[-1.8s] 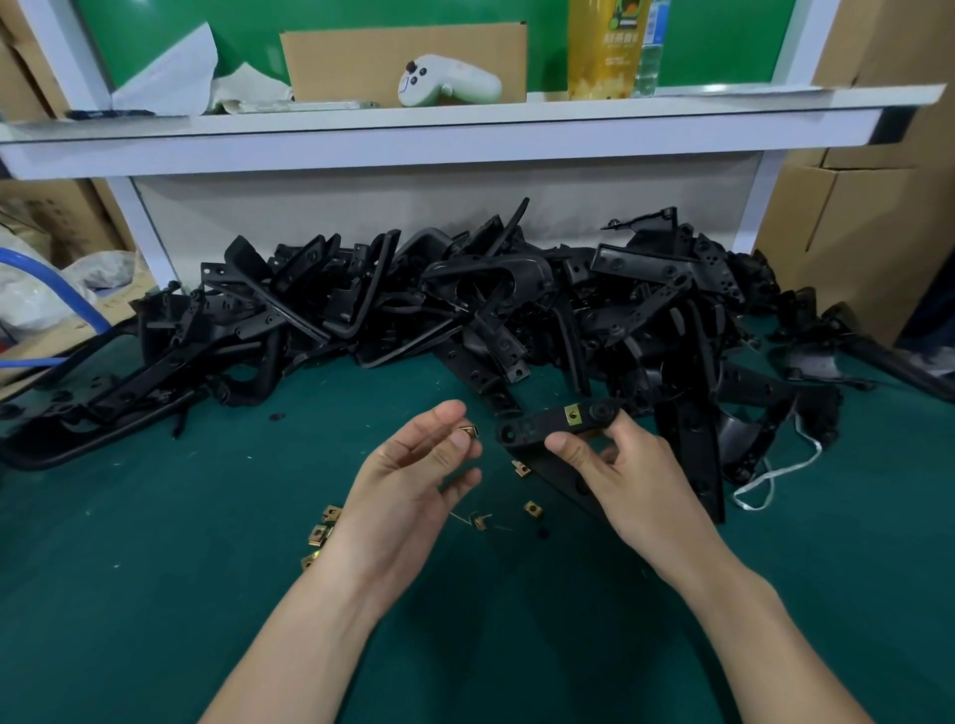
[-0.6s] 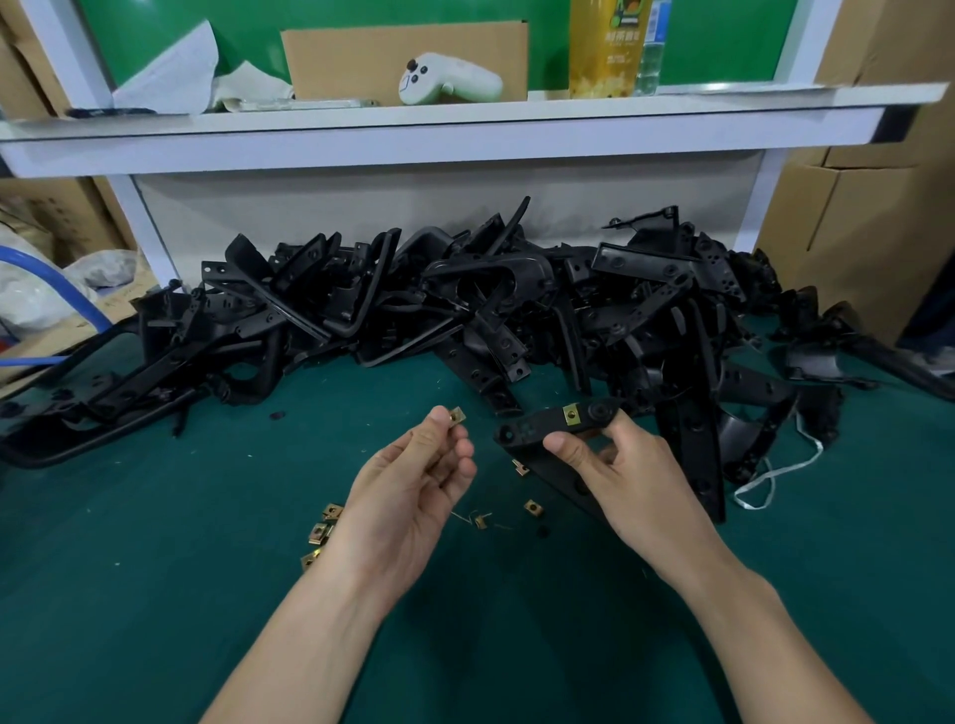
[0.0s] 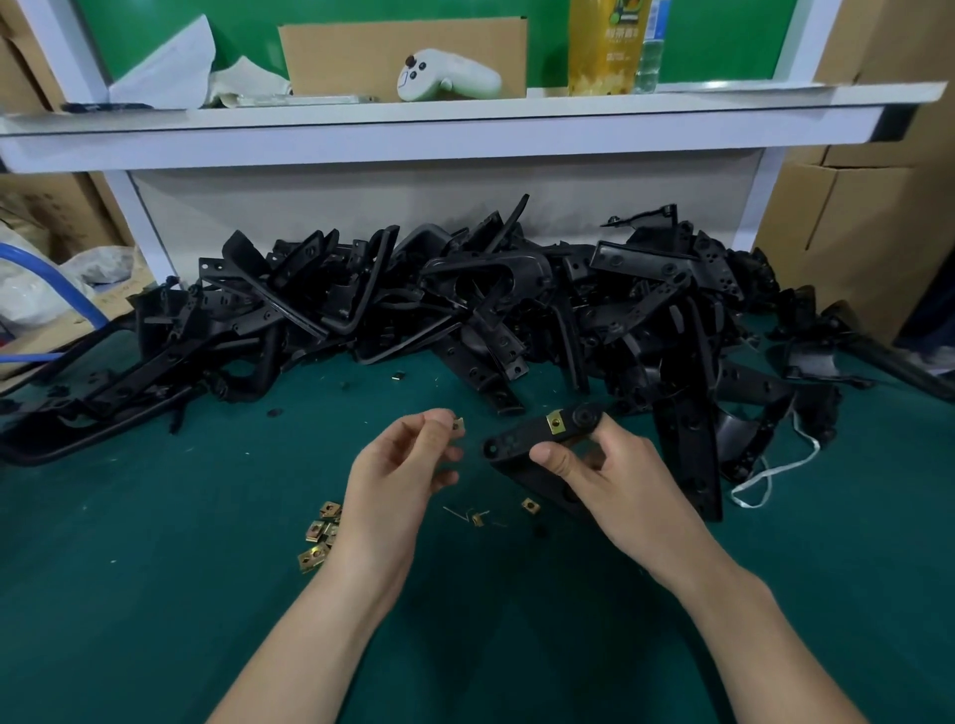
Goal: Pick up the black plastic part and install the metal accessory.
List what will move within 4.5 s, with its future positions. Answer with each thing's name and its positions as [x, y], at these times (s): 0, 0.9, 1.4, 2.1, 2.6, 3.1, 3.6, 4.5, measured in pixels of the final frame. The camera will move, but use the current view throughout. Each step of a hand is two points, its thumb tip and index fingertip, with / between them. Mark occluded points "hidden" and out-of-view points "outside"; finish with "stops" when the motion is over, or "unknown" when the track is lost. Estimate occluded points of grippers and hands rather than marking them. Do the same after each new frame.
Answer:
black plastic bracket: [534, 448] [517, 462] [518, 468] [516, 473] [516, 472] [517, 455] [520, 449] [524, 445]
brass metal clip: [457, 427] [488, 452] [490, 462] [488, 472] [489, 475] [491, 443] [492, 440] [500, 441]
left hand: [442, 415]/[458, 425] [480, 429]/[496, 433] [486, 440]/[498, 442] [487, 455]/[499, 452] [489, 462]/[502, 456] [501, 452]/[503, 424] [510, 474]/[498, 438] [512, 467]/[503, 431]
right hand: [539, 442]/[545, 438] [519, 463]/[523, 451] [521, 470]/[527, 457] [520, 475]/[528, 468] [521, 476]/[532, 479] [528, 457]/[529, 447] [529, 449]/[526, 453] [535, 443]/[526, 438]

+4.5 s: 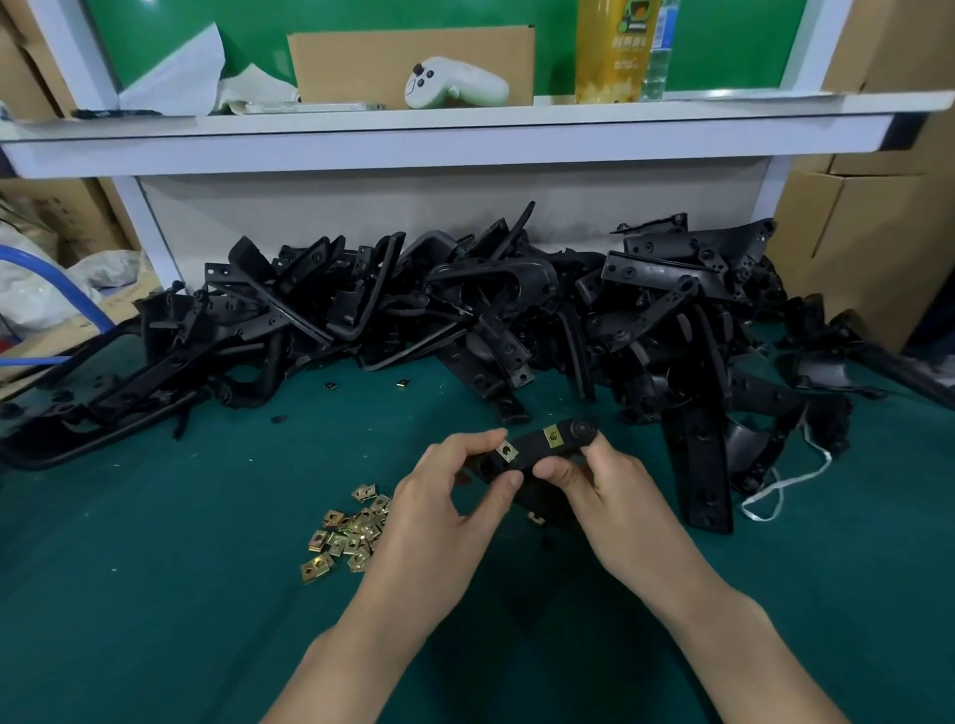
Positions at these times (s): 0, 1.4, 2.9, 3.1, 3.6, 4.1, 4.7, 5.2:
left hand: [519, 478]/[510, 441] [520, 486]/[512, 439] [526, 481]/[507, 445] [524, 479]/[511, 450] [505, 447]/[516, 472] [530, 476]/[515, 433] [517, 471]/[511, 442] [517, 473]/[512, 441]
right hand: [544, 454]/[533, 448] [542, 455]/[528, 453] [545, 450]/[529, 445] [545, 451]/[528, 446] [537, 452]/[526, 451] [545, 444]/[530, 442] [531, 450]/[541, 407] [535, 472]/[551, 435]

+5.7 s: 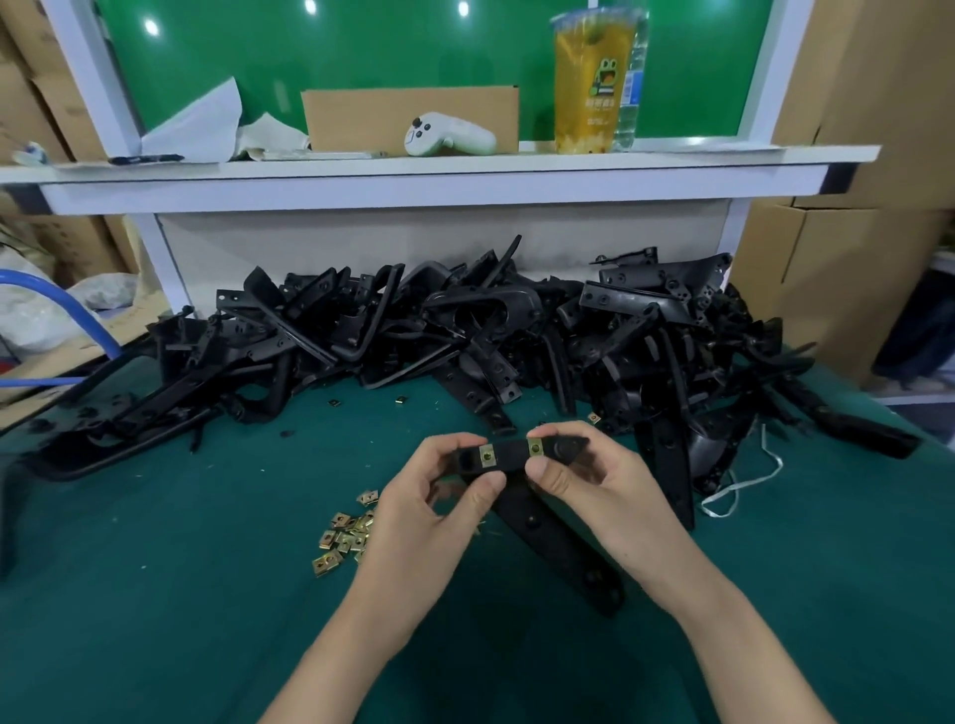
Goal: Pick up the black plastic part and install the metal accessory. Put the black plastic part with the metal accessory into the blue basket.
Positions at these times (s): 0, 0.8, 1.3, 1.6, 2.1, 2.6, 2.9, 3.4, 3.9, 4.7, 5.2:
black plastic bracket: [515, 475] [503, 402] [539, 488] [582, 522] [911, 660] hidden hidden hidden hidden hidden hidden
brass metal clip: [486, 455] [478, 470] [505, 449] [545, 485] [846, 583] hidden hidden hidden hidden hidden hidden
black plastic bracket: hidden hidden hidden hidden hidden hidden hidden hidden hidden [523, 362] [492, 462]
left hand: [503, 475]/[493, 442] [476, 470]/[466, 445] [523, 494]/[505, 428] [566, 527]/[540, 477] [897, 618]/[875, 606] outside [887, 627]/[888, 562] [578, 488]/[550, 433] [544, 466]/[558, 452] [420, 448]/[430, 432] [427, 455]/[440, 445]
right hand: [528, 459]/[525, 434] [548, 456]/[552, 451] [559, 468]/[552, 422] [600, 486]/[578, 460] [891, 525]/[858, 531] unknown

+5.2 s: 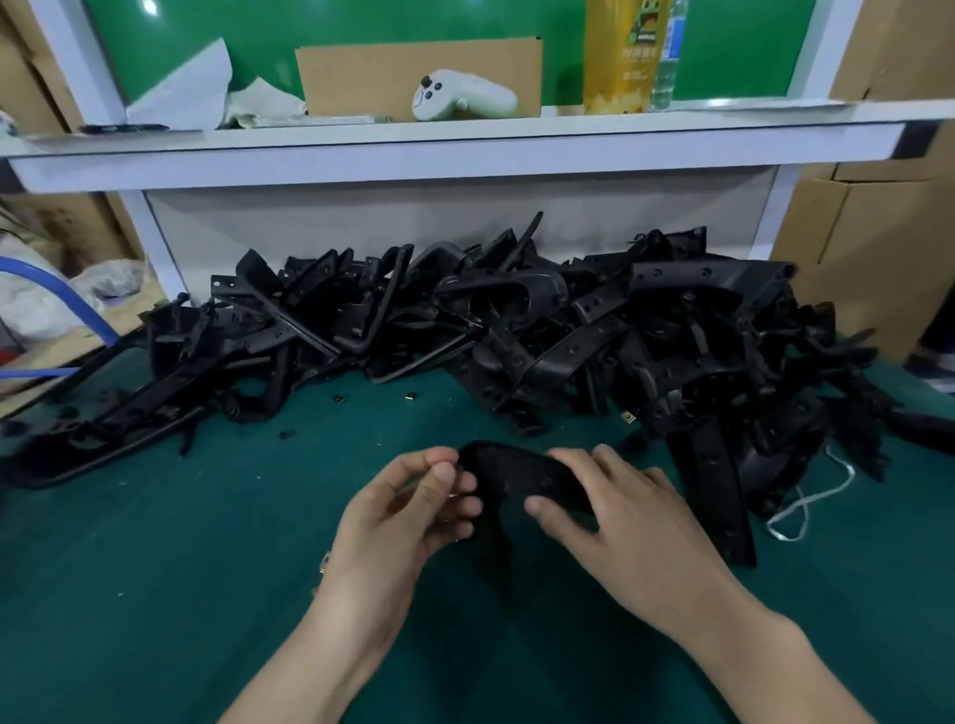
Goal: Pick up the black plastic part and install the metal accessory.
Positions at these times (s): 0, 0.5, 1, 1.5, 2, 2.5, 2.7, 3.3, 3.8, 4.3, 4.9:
black plastic bracket: [519, 478] [543, 495] [521, 499] [515, 505] [510, 513] [509, 516] [507, 516] [504, 516] [506, 504] [504, 487] [504, 486]
brass metal clip: [444, 466] [454, 469] [450, 460] [433, 458] [472, 492] [471, 497] [470, 498] [470, 508] [465, 488] [460, 467] [465, 473]
left hand: [443, 472]/[457, 458] [444, 475]/[468, 455] [441, 470]/[464, 456] [424, 453]/[448, 459] [458, 475]/[472, 485] [459, 477]/[474, 491] [459, 477]/[471, 494] [464, 492]/[475, 498] [470, 484]/[475, 467] [488, 491]/[467, 443] [489, 493]/[477, 452]
right hand: [535, 498]/[544, 444] [505, 539]/[542, 492] [504, 556]/[519, 485] [499, 561]/[514, 493] [502, 571]/[500, 496] [502, 570]/[498, 501] [502, 570]/[500, 499] [503, 562]/[499, 499] [499, 556]/[502, 487] [493, 529]/[514, 477] [492, 531]/[515, 477]

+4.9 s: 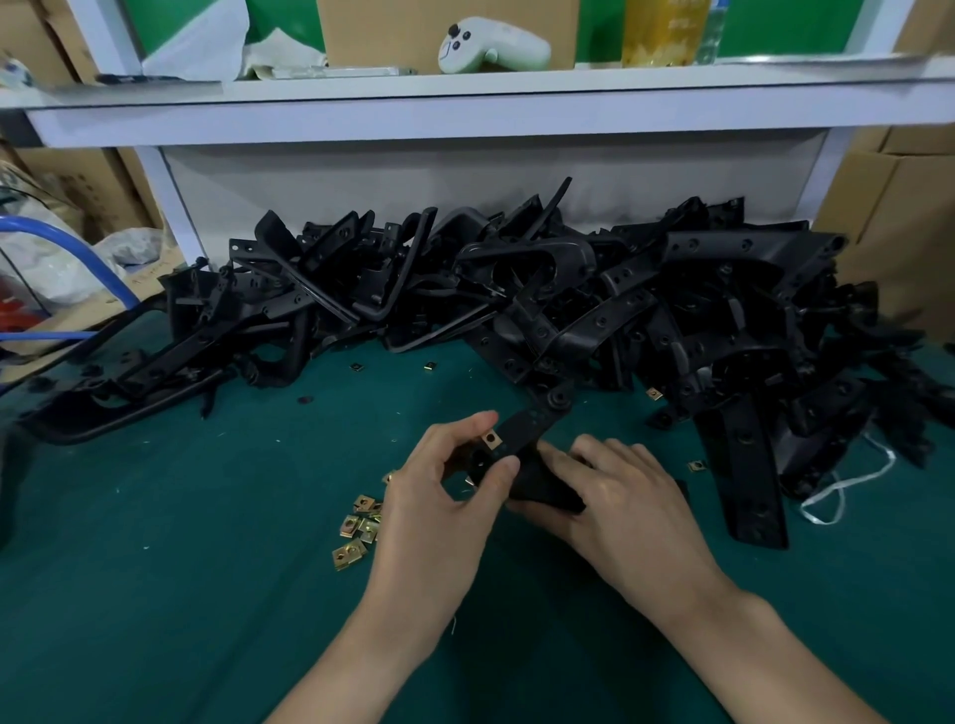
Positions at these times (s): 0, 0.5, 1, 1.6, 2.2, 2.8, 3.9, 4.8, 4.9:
black plastic bracket: [530, 455] [532, 456] [533, 460] [571, 438] [556, 468] [555, 468] [551, 473] [519, 503] [520, 503]
brass metal clip: [491, 440] [492, 441] [499, 453] [547, 417] [526, 473] [526, 473] [522, 481] [489, 523] [491, 523]
brass metal clip: hidden hidden hidden hidden [456, 434] [449, 424] [466, 428] [495, 462] [497, 463]
left hand: [515, 462]/[504, 419] [515, 463]/[493, 440] [515, 472]/[500, 456] [507, 502]/[502, 477] [443, 421]/[471, 423] [442, 420]/[465, 408] [454, 421]/[481, 432] [483, 441]/[499, 452] [486, 444]/[501, 454]
right hand: [515, 501]/[538, 448] [521, 499]/[539, 452] [522, 503]/[542, 456] [542, 473]/[567, 423] [539, 485]/[541, 477] [540, 486]/[551, 491] [537, 496]/[536, 488] [498, 538]/[509, 516] [499, 538]/[507, 517]

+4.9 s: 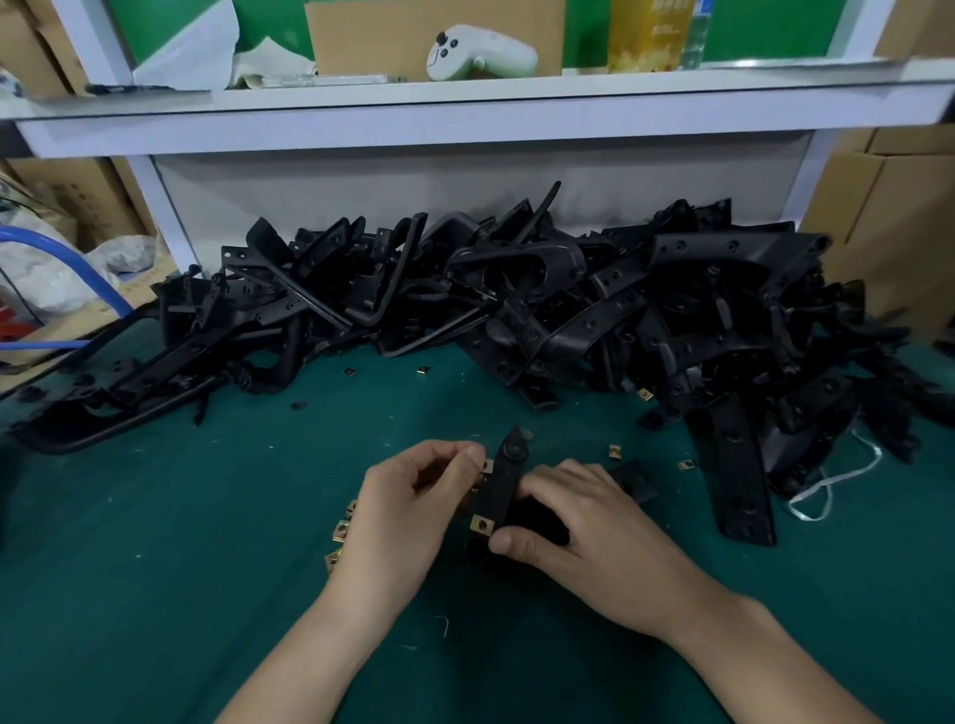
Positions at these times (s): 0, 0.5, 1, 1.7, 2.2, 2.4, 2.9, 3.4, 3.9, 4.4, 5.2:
black plastic bracket: [510, 505] [502, 503] [501, 504] [511, 461] [489, 478] [490, 479] [490, 484] [494, 476] [522, 443] [489, 406] [532, 462]
brass metal clip: [482, 525] [481, 529] [480, 527] [462, 489] [465, 497] [466, 497] [469, 500] [470, 489] [495, 445] [472, 458] [496, 447]
brass metal clip: [488, 466] [483, 475] [488, 475] [489, 446] [492, 454] [497, 458] [504, 463] [511, 456] [542, 420] [533, 451] [560, 437]
left hand: [476, 447]/[491, 457] [476, 452]/[490, 458] [480, 454]/[487, 462] [501, 457]/[487, 419] [514, 476]/[497, 434] [517, 477]/[503, 437] [519, 480]/[508, 466] [525, 483]/[509, 449] [510, 470]/[497, 445] [447, 458]/[464, 447] [504, 467]/[494, 414]
right hand: [490, 540]/[499, 519] [498, 513]/[507, 523] [494, 512]/[502, 524] [498, 494]/[491, 494] [507, 491]/[513, 504] [510, 491]/[519, 509] [512, 494]/[519, 511] [519, 488]/[512, 489] [529, 459]/[523, 450] [521, 471]/[526, 436] [540, 466]/[561, 418]

